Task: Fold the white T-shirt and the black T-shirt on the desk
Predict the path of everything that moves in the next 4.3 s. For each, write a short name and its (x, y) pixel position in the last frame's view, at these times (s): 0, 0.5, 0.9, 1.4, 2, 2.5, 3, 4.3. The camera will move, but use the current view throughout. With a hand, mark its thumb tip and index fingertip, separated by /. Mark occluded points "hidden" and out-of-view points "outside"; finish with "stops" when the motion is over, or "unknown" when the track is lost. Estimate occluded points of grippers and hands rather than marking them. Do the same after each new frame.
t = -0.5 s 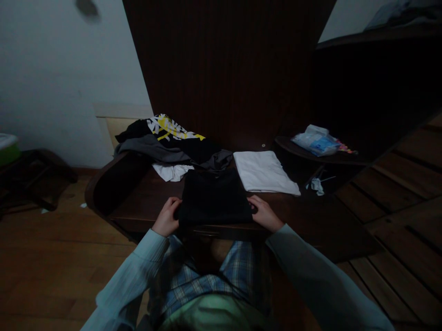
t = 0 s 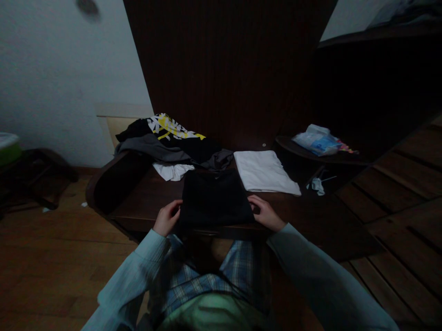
left hand: (182, 209)/(185, 204) (182, 215)/(184, 210) (181, 216)/(185, 213) (179, 226)/(187, 214) (179, 208)/(186, 202) (182, 214)/(188, 207) (180, 216)/(186, 212) (185, 216)/(180, 217)

